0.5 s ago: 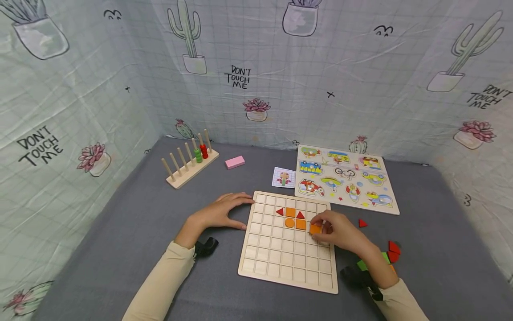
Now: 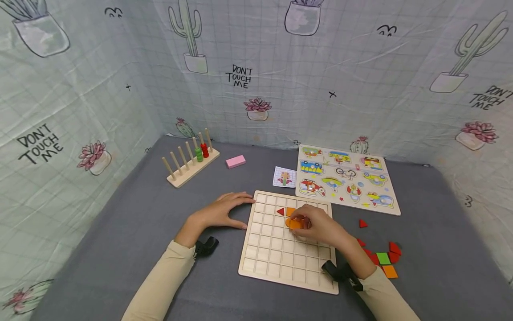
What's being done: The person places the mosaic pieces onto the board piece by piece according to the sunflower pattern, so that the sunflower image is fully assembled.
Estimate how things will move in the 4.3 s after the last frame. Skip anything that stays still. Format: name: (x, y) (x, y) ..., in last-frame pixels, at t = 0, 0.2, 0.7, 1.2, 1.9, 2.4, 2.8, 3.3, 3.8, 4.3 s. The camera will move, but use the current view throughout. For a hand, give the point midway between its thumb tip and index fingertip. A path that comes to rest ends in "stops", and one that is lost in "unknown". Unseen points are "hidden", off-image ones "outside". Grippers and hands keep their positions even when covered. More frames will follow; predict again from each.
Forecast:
orange square tile: (296, 225) (289, 224) (282, 224) stops
right hand: (291, 228) (284, 227) (278, 228) (278, 226) (278, 225) (291, 228) (308, 229) (332, 231) (360, 243) (381, 264)

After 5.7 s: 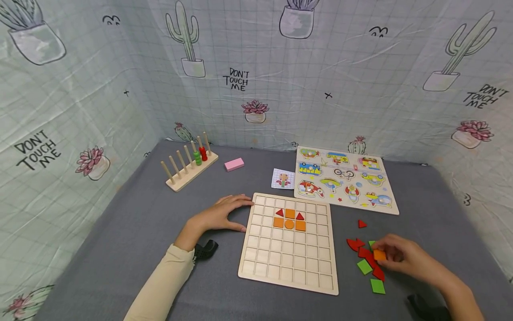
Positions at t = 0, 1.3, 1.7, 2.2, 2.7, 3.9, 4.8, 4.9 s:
orange square tile: (380, 255) (327, 246) (312, 239) (295, 240) (290, 236) stops
right hand: (375, 258) (320, 249) (306, 243) (293, 243) (291, 240) (323, 234) (355, 243) (354, 243)

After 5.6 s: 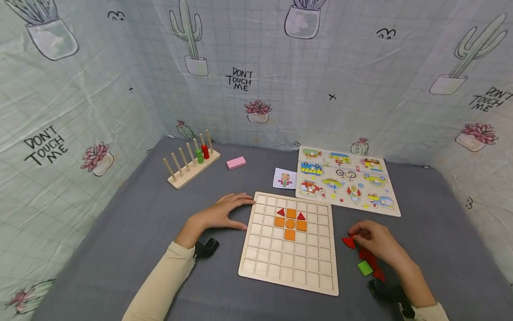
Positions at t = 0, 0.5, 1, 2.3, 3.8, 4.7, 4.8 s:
red triangle tile: (354, 236) (353, 234) (350, 231) (305, 238) (300, 236) stops
right hand: (350, 239) (351, 238) (346, 236) (302, 243) (314, 232) (360, 229) (361, 230)

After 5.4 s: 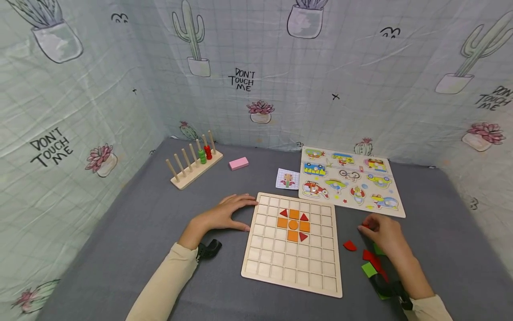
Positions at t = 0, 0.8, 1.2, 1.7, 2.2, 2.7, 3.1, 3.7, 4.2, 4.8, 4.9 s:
red triangle tile: (366, 225) (361, 225) (343, 226) (315, 230) (295, 232) (284, 232) stops
right hand: (361, 230) (355, 228) (338, 229) (309, 233) (290, 235) (278, 236) (277, 236) (279, 237) (293, 240) (329, 240) (336, 241)

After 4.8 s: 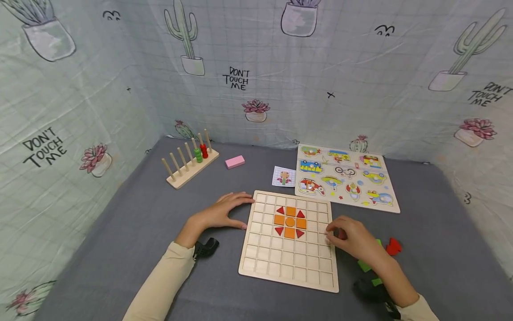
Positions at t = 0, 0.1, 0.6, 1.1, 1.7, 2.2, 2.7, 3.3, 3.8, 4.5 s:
green square tile: (379, 243) (379, 243) (377, 243) (375, 243) (372, 239) (371, 237) (353, 233) (322, 239) (305, 245) (289, 246)
right hand: (325, 237) (332, 237) (364, 242) (374, 246) (369, 242) (368, 241) (350, 236) (317, 241) (300, 247) (286, 250)

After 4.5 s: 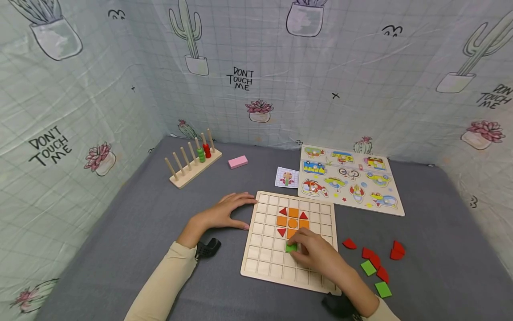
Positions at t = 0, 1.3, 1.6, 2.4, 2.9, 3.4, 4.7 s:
red quarter-circle tile: (349, 243) hidden hidden (348, 243) (348, 241) (348, 245) (331, 244)
right hand: (288, 251) (317, 246) (337, 241) (347, 247) (346, 241) (345, 247) (326, 248)

